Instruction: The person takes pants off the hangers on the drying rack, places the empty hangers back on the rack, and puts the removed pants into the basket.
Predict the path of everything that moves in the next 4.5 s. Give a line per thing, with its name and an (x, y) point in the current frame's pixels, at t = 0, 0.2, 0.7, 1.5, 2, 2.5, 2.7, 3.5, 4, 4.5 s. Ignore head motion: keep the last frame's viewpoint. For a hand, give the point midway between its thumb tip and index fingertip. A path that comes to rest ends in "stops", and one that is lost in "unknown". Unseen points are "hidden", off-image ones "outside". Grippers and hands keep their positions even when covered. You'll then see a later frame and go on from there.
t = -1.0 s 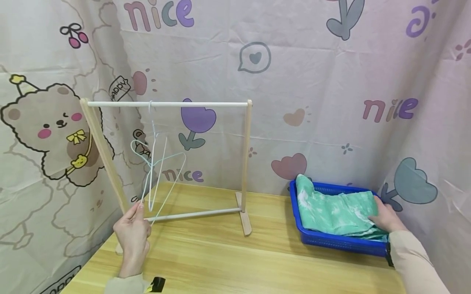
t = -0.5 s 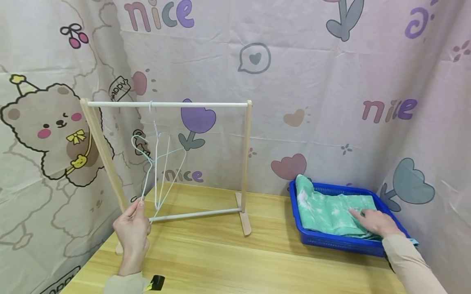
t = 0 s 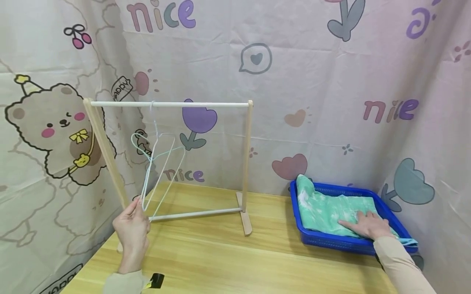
mint green wire hanger: (158, 176) (156, 175) (151, 174) (154, 173) (153, 172) (147, 170) (146, 169) (131, 159) (126, 153) hidden
left hand: (134, 199) (133, 199) (129, 198) (133, 200) (132, 199) (122, 196) (120, 195) (104, 186) (107, 170) unknown
right hand: (349, 218) (347, 217) (328, 209) (271, 186) (244, 171) (242, 158) stops

